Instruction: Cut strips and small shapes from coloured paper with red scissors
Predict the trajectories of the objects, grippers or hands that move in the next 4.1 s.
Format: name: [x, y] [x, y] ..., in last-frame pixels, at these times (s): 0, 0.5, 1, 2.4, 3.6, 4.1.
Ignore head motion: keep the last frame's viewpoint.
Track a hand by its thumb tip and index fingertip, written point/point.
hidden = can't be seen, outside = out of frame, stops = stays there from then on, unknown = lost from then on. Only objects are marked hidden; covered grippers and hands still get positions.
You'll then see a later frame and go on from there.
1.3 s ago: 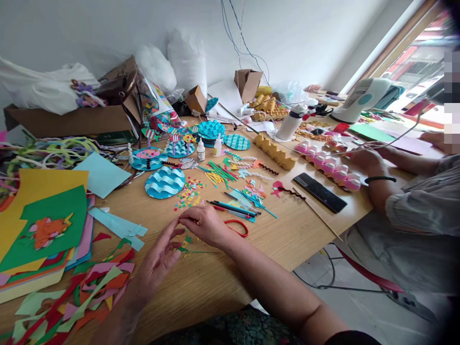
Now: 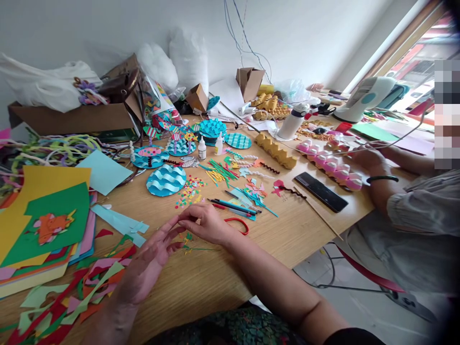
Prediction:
left hand: [159, 236]/[179, 217] [178, 245]/[182, 219] [161, 235]/[178, 220] [171, 239]/[180, 221] [144, 230]/[156, 217] [149, 230]/[160, 222]
right hand: [180, 223]/[179, 224] [185, 222]/[187, 228] [182, 222]/[184, 228] [179, 221]/[182, 229] [179, 225]/[179, 229] [171, 234]/[191, 230]

